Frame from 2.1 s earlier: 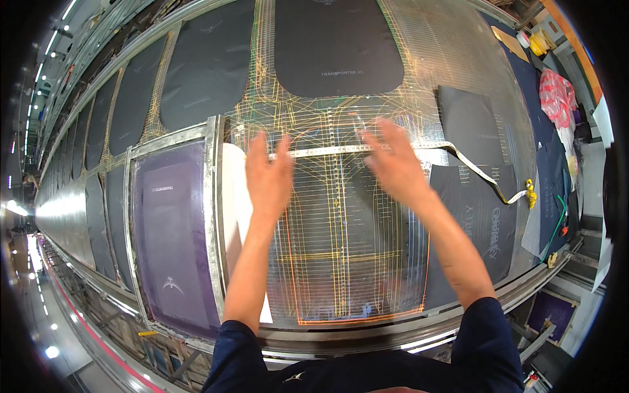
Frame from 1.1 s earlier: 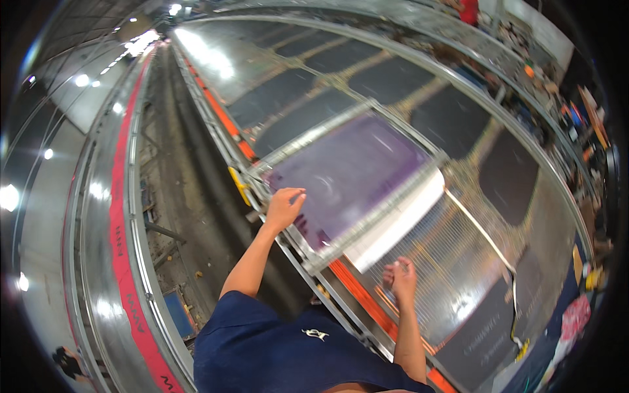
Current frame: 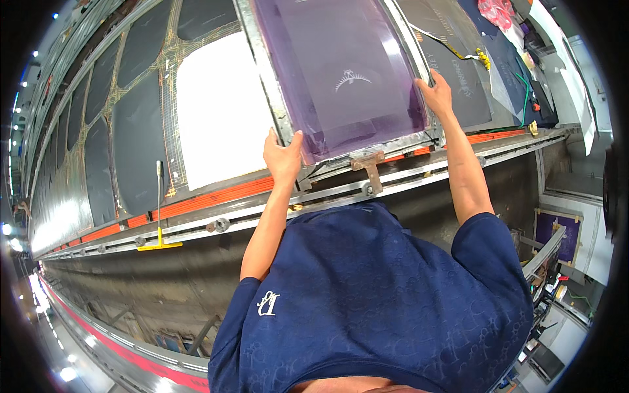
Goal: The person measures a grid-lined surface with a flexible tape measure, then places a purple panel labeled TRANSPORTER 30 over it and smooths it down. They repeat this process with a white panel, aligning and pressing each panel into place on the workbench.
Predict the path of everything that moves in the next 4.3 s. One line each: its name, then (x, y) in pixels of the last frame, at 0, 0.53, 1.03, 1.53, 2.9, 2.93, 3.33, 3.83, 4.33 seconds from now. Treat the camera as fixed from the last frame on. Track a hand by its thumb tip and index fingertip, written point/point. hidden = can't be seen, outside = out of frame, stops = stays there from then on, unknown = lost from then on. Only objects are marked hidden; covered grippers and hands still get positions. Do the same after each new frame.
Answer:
purple printing screen with metal frame: (339, 59) (356, 68) (353, 73) (345, 67) (342, 47) stops
left hand: (297, 133)/(280, 130) (310, 140)/(288, 131) (311, 147)/(286, 129) (347, 50)/(335, 36) stops
right hand: (416, 80)/(426, 69) (422, 102)/(432, 91) (420, 115)/(431, 102) (431, 127)/(443, 107) (354, 49)/(346, 35) stops

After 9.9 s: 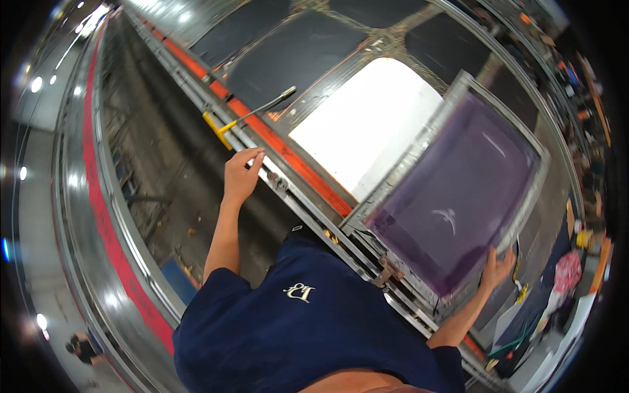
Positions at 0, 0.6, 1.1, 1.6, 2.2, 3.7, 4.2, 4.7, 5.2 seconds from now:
purple printing screen with metal frame: (460, 189) (392, 134) (390, 135) (392, 136) (389, 139) (391, 156) (395, 147) (393, 145) (463, 151)
socket wrench with yellow T-handle: (251, 113) (266, 120) (254, 122) (254, 122) (254, 122) (254, 122) (254, 122) (254, 122) (266, 119)
left hand: (261, 155)/(261, 150) (253, 130)/(251, 128) (343, 106)/(345, 96) (416, 129)/(429, 117) (415, 131)/(427, 121) (400, 122)/(419, 107) (402, 124)/(421, 108) (296, 108)/(291, 98) (250, 135)/(247, 132)
right hand: (493, 249)/(509, 245) (427, 192)/(448, 191) (415, 198)/(439, 196) (411, 209)/(442, 201) (411, 213)/(442, 203) (418, 220)/(447, 210) (417, 213)/(446, 207) (411, 214)/(439, 219) (457, 277)/(493, 276)

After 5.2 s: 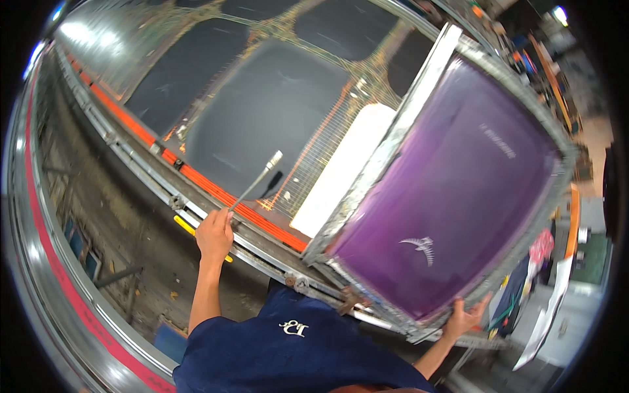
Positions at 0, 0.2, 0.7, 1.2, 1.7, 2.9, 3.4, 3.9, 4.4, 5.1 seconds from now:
purple printing screen with metal frame: (454, 192) (512, 252) outside outside outside (517, 301) (516, 347) outside (435, 365) (436, 336)
socket wrench with yellow T-handle: (246, 193) (265, 165) (347, 213) (432, 320) (477, 337) (483, 325) (498, 349) (476, 382) (440, 356) (435, 344)
left hand: (231, 215)/(227, 211) (245, 188)/(243, 187) (319, 218)/(311, 223) (405, 311)/(402, 306) (455, 329)/(451, 324) (466, 322)/(464, 319) (478, 343)/(482, 339) (457, 389)/(461, 382) (429, 354)/(424, 356) (430, 331)/(429, 334)
right hand: (461, 300)/(489, 291) (473, 358)/(493, 361) outside outside outside (510, 341)/(510, 335) outside outside (450, 367)/(448, 366) (455, 340)/(451, 336)

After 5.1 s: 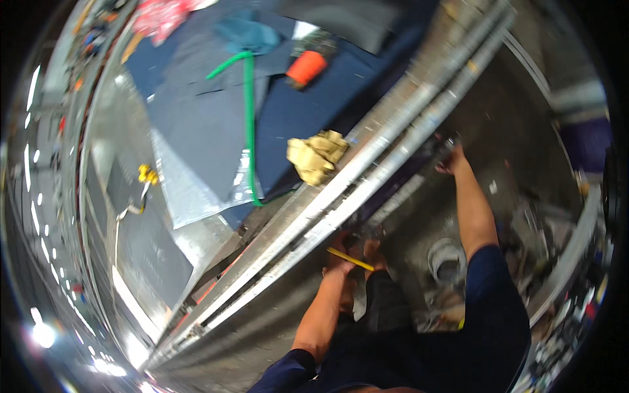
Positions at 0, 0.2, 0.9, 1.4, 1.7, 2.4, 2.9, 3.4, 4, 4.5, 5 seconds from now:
purple printing screen with metal frame: (393, 196) (389, 193) (372, 180) stops
yellow and white tape measure: (120, 216) (120, 216) (120, 216) (120, 216) (120, 216) (127, 193) (136, 186) (56, 126) (196, 171) (187, 84) (190, 74)
socket wrench with yellow T-handle: (349, 255) (349, 246) (315, 316) (204, 252) (225, 92) (209, 101) stops
white panel with rounded top: (135, 305) (135, 305) (135, 305) (135, 305) (135, 305) (135, 305) (135, 305) (149, 294) (145, 298) (137, 305) (87, 303)
left hand: (343, 232)/(349, 234) (339, 220)/(348, 218) (321, 314)/(320, 309) (225, 361)/(213, 359) (267, 349)/(264, 341) (189, 351)/(189, 348) (165, 334)/(166, 332) (165, 332)/(168, 334) (158, 330)/(162, 328) (146, 331)/(147, 328) (99, 335)/(101, 331)
right hand: (449, 135)/(436, 141) (440, 133)/(420, 126) (349, 278)/(342, 262) (280, 240)/(282, 229) (252, 88)/(251, 70) (148, 169)/(142, 153) (145, 178)/(148, 173) unknown

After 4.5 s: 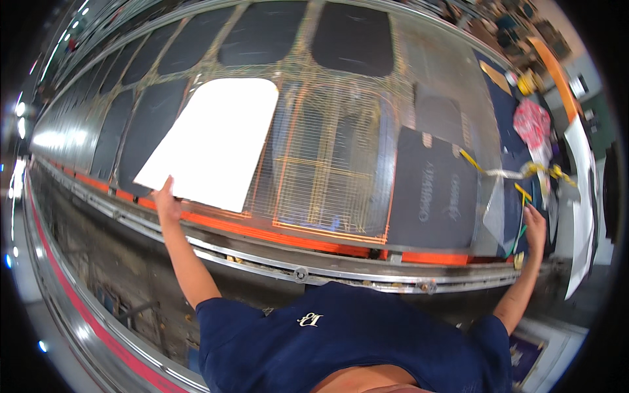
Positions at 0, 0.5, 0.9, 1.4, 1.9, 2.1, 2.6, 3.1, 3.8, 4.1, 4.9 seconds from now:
purple printing screen with metal frame: (469, 271) (469, 271) (469, 271) (469, 270) (472, 281) (464, 297) (458, 304) (455, 305) (454, 303) (464, 300) (520, 340)
yellow and white tape measure: (511, 174) (498, 154) (498, 154) (498, 154) (498, 154) (534, 163) (506, 256) stops
socket wrench with yellow T-handle: (523, 208) (523, 208) (523, 208) (523, 208) (527, 202) (570, 213) (485, 319) (481, 303) (495, 316) (529, 279) (524, 233)
white panel with rounded top: (214, 142) (250, 46) (453, 89) (493, 157) stops
left hand: (170, 177)/(170, 173) (178, 101)/(170, 99) (436, 135)/(430, 126) (505, 243)/(503, 239) (523, 203)/(525, 205) (567, 216)/(567, 214) (488, 323)/(482, 319) (483, 307)/(480, 300) (505, 303)/(490, 318) (528, 301)/(517, 295) (509, 321)/(498, 325)
right hand: (526, 212)/(527, 205) (431, 314)/(432, 311) (444, 314)/(444, 310) (471, 263)/(474, 268) (464, 281)/(468, 289) (459, 300)/(461, 304) (455, 312)/(451, 313) (450, 318)/(449, 320) (464, 312)/(458, 310) (472, 309)/(467, 307) (496, 382)/(496, 379)

